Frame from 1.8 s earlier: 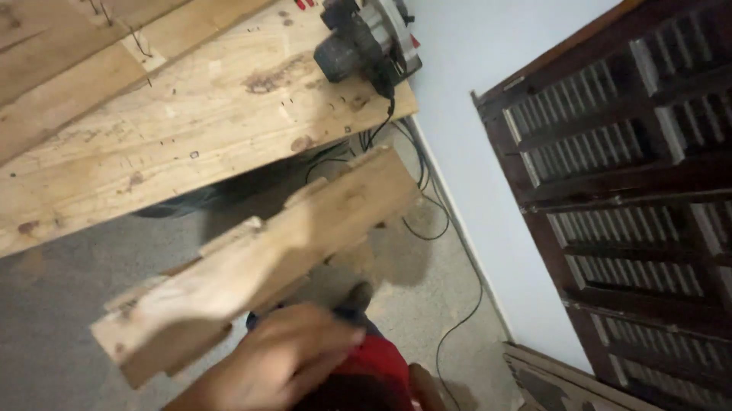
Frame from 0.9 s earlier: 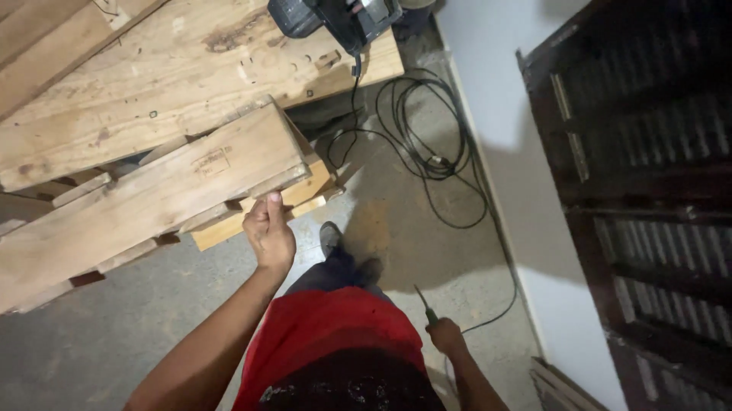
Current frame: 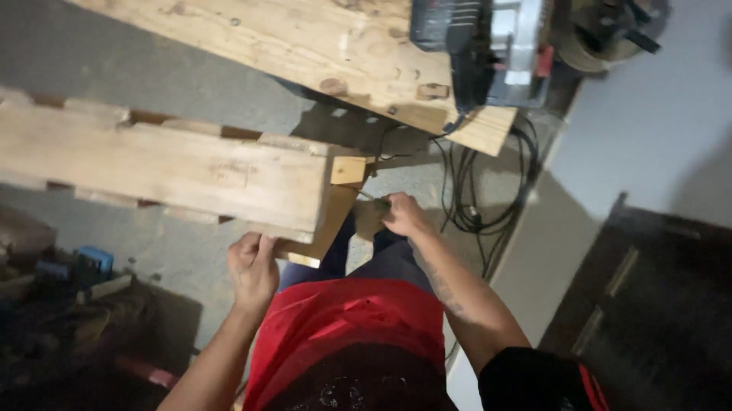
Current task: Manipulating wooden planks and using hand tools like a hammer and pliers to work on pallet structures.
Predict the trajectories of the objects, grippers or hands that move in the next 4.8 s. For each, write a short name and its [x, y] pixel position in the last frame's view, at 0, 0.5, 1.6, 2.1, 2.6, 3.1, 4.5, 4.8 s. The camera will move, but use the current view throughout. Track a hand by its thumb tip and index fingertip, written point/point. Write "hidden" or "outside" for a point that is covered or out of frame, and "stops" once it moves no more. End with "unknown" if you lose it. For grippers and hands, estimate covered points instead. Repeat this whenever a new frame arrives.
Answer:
wooden pallet: [172, 169] [156, 173] [188, 180] [165, 174] [176, 168] [192, 178] [188, 181] [188, 173]
wooden plank with nails: [326, 225] [315, 250] [311, 286] [312, 282] [295, 281] [306, 299] [302, 306] [309, 289]
left hand: [270, 232]/[275, 252] [272, 233]/[281, 253] [283, 259]/[290, 275] [284, 263]/[292, 280] [284, 249]/[290, 268] [283, 269]/[285, 290] [284, 271]/[292, 288] [288, 258]/[287, 285]
right hand: [375, 219]/[380, 209] [342, 211]/[350, 201] [350, 222]/[359, 228] [351, 187]/[350, 192] [381, 170]/[383, 170] [370, 202]/[375, 204] [362, 173]/[366, 171] [359, 211]/[363, 212]

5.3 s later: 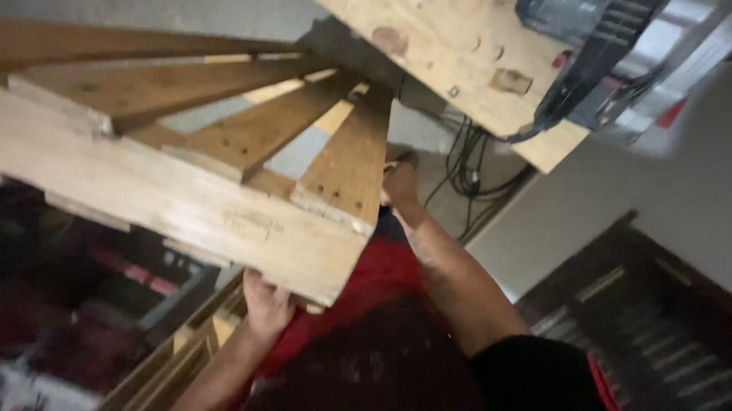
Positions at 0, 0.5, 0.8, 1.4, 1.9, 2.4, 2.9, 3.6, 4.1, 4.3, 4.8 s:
wooden pallet: [194, 143] [192, 149] [185, 121] [197, 125] [179, 134] [197, 126] [202, 123] [170, 115] [178, 103] [185, 106] [176, 139]
wooden plank with nails: [312, 306] [306, 296] [325, 283] [315, 292] [321, 267] [320, 271] [316, 280] [327, 262] [318, 266] [322, 266] [324, 273]
left hand: [304, 265]/[296, 277] [290, 257]/[287, 277] [315, 250]/[299, 276] [307, 271]/[291, 289] [310, 242]/[292, 263] [307, 252]/[287, 274] [304, 259]/[278, 284] [310, 237]/[287, 263] [308, 250]/[280, 275] [310, 254]/[276, 277] [310, 247]/[293, 273]
right hand: [367, 183]/[388, 168] [375, 190]/[381, 190] [389, 174]/[386, 171] [414, 126]/[408, 127] [390, 168]/[388, 174] [406, 140]/[394, 145] [413, 109]/[418, 98] [390, 153]/[381, 143] [415, 96]/[412, 90] [418, 91]/[417, 81] [382, 150]/[375, 156]

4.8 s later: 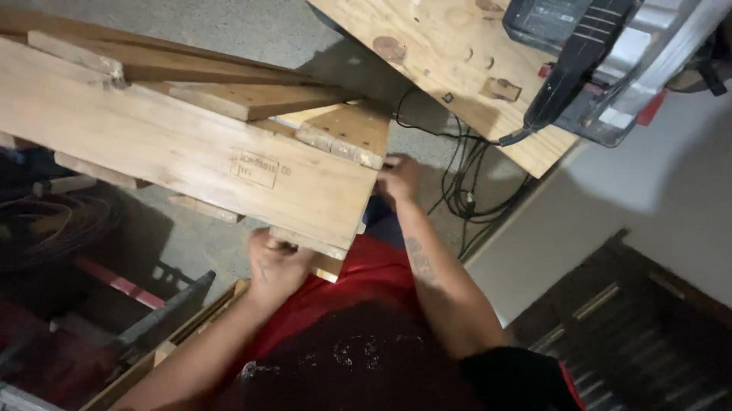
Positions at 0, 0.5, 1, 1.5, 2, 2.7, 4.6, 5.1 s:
wooden pallet: [194, 131] [191, 119] [192, 99] [187, 122] [200, 123] [217, 127] [215, 109] [185, 102]
wooden plank with nails: [327, 267] [322, 269] [324, 266] [335, 267] [335, 269] [336, 285] [376, 203] [370, 196]
left hand: [314, 242]/[297, 266] [308, 250]/[290, 270] [310, 255]/[276, 277] [315, 245]/[294, 269] [315, 247]/[294, 271] [317, 265]/[302, 274] [371, 261]/[380, 232] [361, 289]/[396, 265]
right hand: [381, 162]/[375, 168] [389, 155]/[379, 154] [422, 102]/[424, 96] [373, 169]/[379, 161] [368, 178]/[368, 177] [399, 143]/[403, 143] [409, 110]/[401, 105] [389, 123]/[388, 119]

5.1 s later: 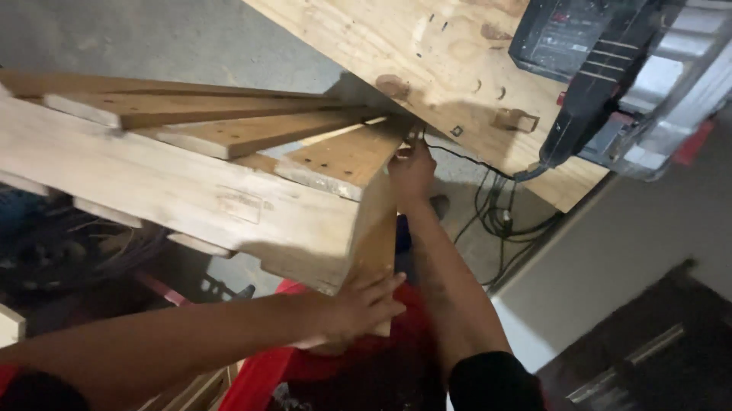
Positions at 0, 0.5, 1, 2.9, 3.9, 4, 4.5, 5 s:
wooden pallet: [194, 158] [182, 163] [202, 161] [210, 147] [183, 175] [183, 176] [183, 173] [188, 163]
green-handled screwdriver: [405, 151] [401, 190] [403, 161] hidden [412, 189] [403, 198] [406, 181] [409, 186]
wooden plank with nails: [377, 234] [376, 240] [376, 228] [376, 215] [378, 223] [380, 225] [381, 225] [393, 204]
left hand: [368, 331]/[404, 307] [376, 319]/[391, 296] [372, 332]/[390, 308] [368, 323]/[370, 317] [338, 330]/[349, 320] [340, 330]/[356, 320] [358, 330]/[377, 311] [368, 304]/[373, 291]
right hand: [404, 150]/[404, 146] [405, 199]/[405, 195] [424, 158]/[422, 151] [416, 162]/[412, 163] [399, 198]/[406, 192] [399, 209]/[406, 208] [401, 193]/[404, 204] [400, 190]/[403, 188]

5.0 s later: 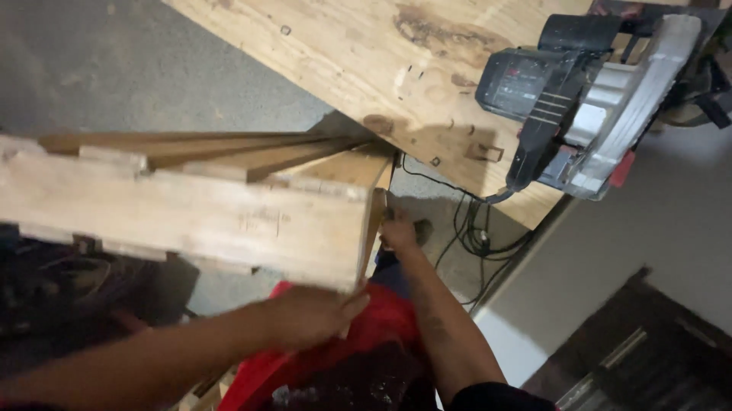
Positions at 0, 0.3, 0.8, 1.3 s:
wooden pallet: [189, 200] [204, 198] [201, 174] [227, 220]
green-handled screwdriver: [389, 212] [392, 215] [404, 236] [416, 256]
wooden plank with nails: [375, 228] [359, 282] [328, 287] [328, 287]
left hand: [357, 321]/[361, 310] [331, 351]/[349, 337] [323, 241]/[356, 206] [324, 321]/[397, 309]
right hand: [381, 216]/[383, 214] [384, 220]/[385, 220] [387, 222]/[391, 230] [412, 287]/[413, 285]

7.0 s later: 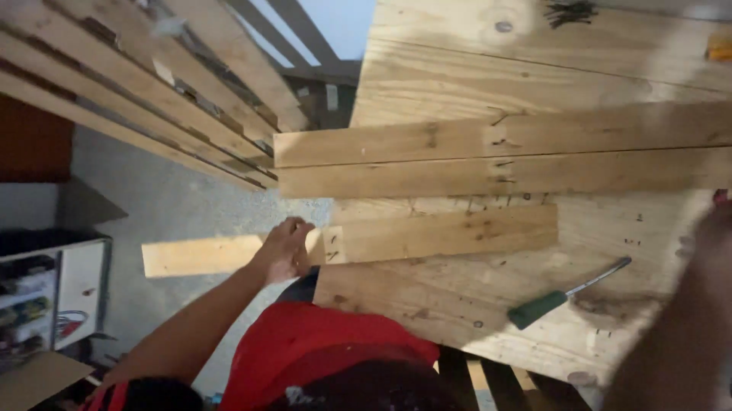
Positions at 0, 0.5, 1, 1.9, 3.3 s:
wooden plank with nails: [349, 242] [296, 236] [301, 233] [304, 232] [324, 249]
claw hammer: hidden [346, 279] [331, 284] [324, 285] [384, 340]
left hand: [307, 269]/[313, 228] [290, 259]/[314, 217] [301, 250]/[321, 211] [299, 242]/[319, 213] [293, 256]/[312, 254]

